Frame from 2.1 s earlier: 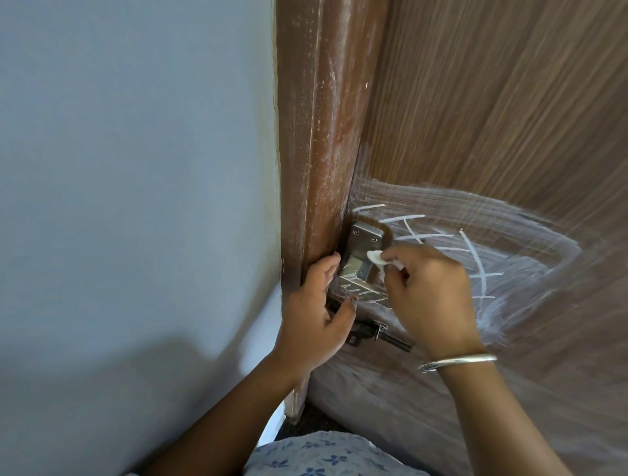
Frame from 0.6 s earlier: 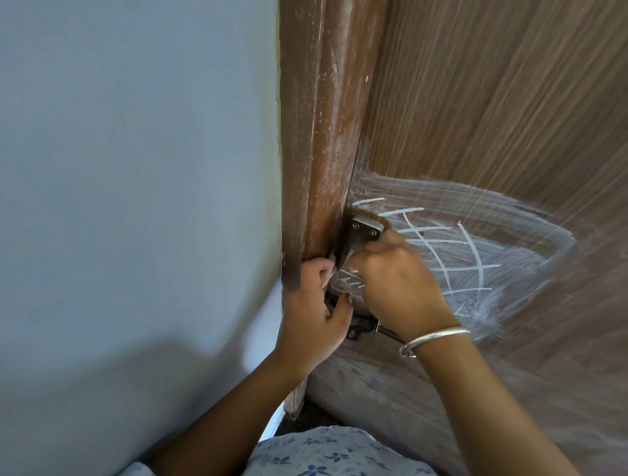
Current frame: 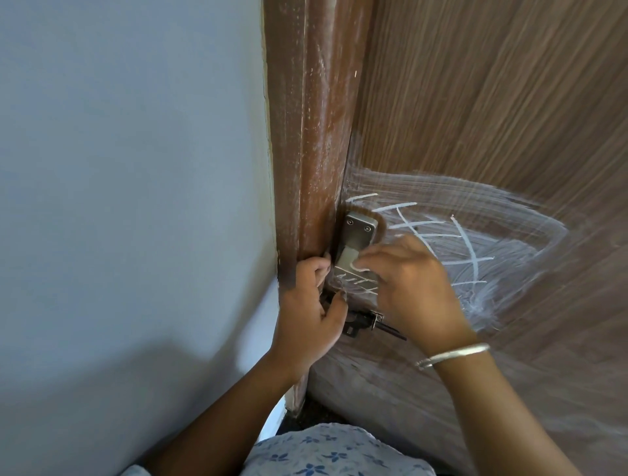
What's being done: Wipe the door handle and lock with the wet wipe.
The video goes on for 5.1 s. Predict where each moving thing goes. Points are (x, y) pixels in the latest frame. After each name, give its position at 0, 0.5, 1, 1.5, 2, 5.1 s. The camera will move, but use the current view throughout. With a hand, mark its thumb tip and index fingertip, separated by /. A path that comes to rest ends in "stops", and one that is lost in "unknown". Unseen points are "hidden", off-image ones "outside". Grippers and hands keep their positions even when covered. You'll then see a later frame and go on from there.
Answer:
white wet wipe: (359, 266) (359, 329) (363, 264) (358, 257) (356, 265) hidden
left hand: (342, 296)/(332, 268) (334, 306)/(336, 294) (317, 322)/(321, 312) (313, 326)/(321, 315) (313, 326)/(320, 315) unknown
right hand: (391, 274)/(361, 266) (360, 337)/(372, 319) (355, 278)/(368, 271) (359, 259)/(362, 270) (352, 282)/(356, 279) (354, 281)/(353, 274)

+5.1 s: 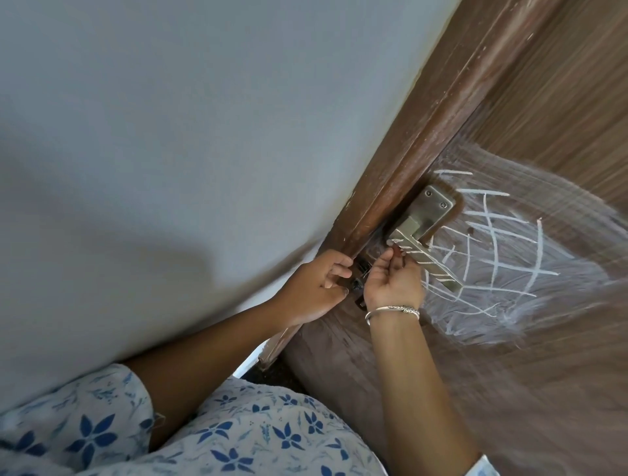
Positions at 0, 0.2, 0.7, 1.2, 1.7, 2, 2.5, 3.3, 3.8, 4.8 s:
white wet wipe: hidden (392, 246) (384, 233) (385, 246) (390, 249) (389, 274) (459, 235) (404, 243) (396, 248) (426, 243)
right hand: (398, 255)/(402, 246) (387, 248)/(390, 246) (385, 244)/(390, 235) (382, 249)/(381, 246) (385, 252)/(390, 250) (386, 279)/(390, 273) (454, 234)/(454, 220) (418, 256)/(396, 240) (405, 262)/(395, 245) (443, 247)/(432, 229)

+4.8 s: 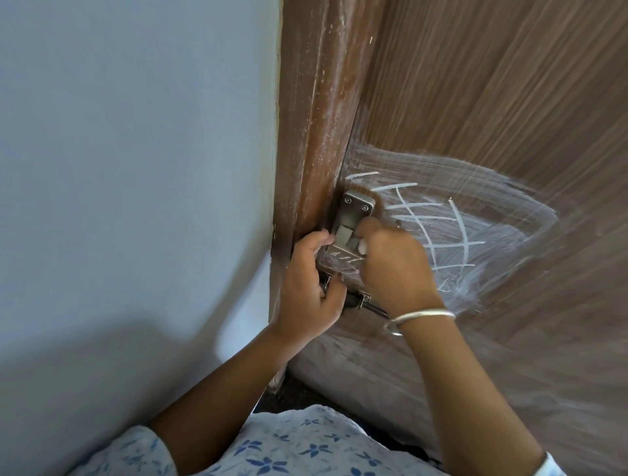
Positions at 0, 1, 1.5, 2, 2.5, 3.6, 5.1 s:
white wet wipe: (362, 247) (346, 241) (337, 238) (404, 253) (408, 284) (366, 280) (354, 247)
left hand: (337, 273)/(329, 233) (341, 277)/(336, 231) (336, 277)/(327, 235) (333, 276)/(327, 233) (345, 282)/(341, 240) (320, 283)/(326, 248) (314, 281)/(325, 247)
right hand: (378, 247)/(364, 231) (385, 292)/(367, 276) (355, 247)/(334, 229) (423, 258)/(397, 243) (426, 294)/(408, 266) (358, 284)/(365, 273) (334, 252)/(329, 239)

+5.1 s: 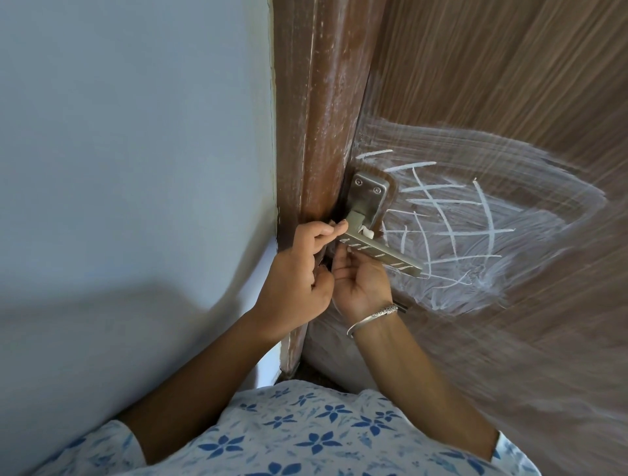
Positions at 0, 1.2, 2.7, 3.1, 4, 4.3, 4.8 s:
white wet wipe: (366, 234) (353, 241) hidden (337, 224) (350, 263) (340, 253) (340, 286)
right hand: (345, 239)/(340, 226) (353, 239)/(359, 220) (335, 246)/(335, 237) (337, 247)/(335, 241) (347, 258)/(345, 255) (336, 248)/(341, 243) (332, 280)/(324, 272)

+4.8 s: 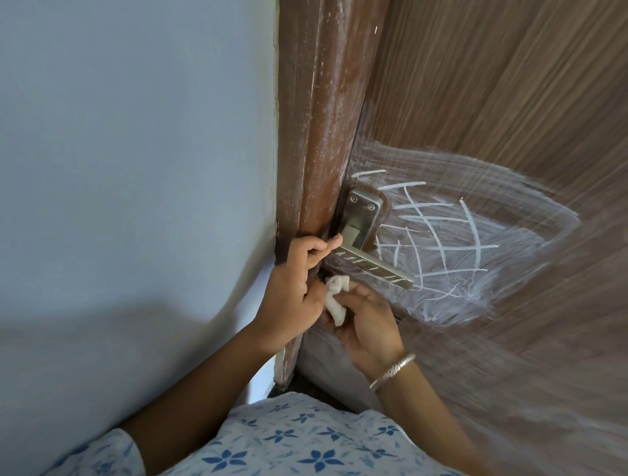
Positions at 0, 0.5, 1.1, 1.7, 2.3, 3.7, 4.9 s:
white wet wipe: (336, 297) (359, 270) (332, 262) (326, 264) (319, 265) (342, 245) (362, 255)
left hand: (317, 280)/(327, 252) (319, 271)/(331, 244) (327, 280)/(327, 242) (336, 281)/(333, 230) (330, 285)/(327, 232) (333, 296)/(336, 234) (333, 297)/(342, 237)
right hand: (328, 292)/(321, 284) (366, 271)/(363, 253) (349, 250)/(340, 261) (344, 250)/(332, 258) (347, 243)/(336, 258) (366, 247)/(357, 259) (381, 267)/(379, 273)

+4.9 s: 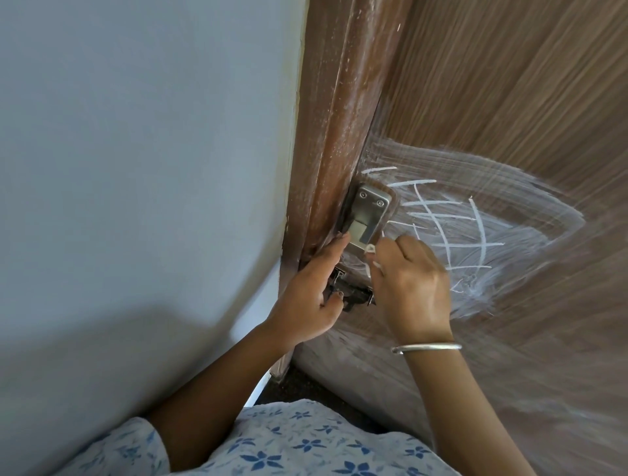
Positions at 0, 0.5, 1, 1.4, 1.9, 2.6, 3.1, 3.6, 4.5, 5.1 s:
white wet wipe: (370, 250) (383, 260) (406, 270) (419, 279) (430, 295) (431, 294) (378, 239) (360, 231) (372, 245) (366, 240)
right hand: (389, 263)/(387, 269) (396, 271)/(398, 280) (413, 274)/(424, 291) (417, 276)/(437, 297) (429, 281)/(435, 276) (432, 282)/(432, 275) (398, 259)/(388, 242) (358, 224)/(372, 225) (347, 245)/(377, 248) (360, 249)/(363, 232)

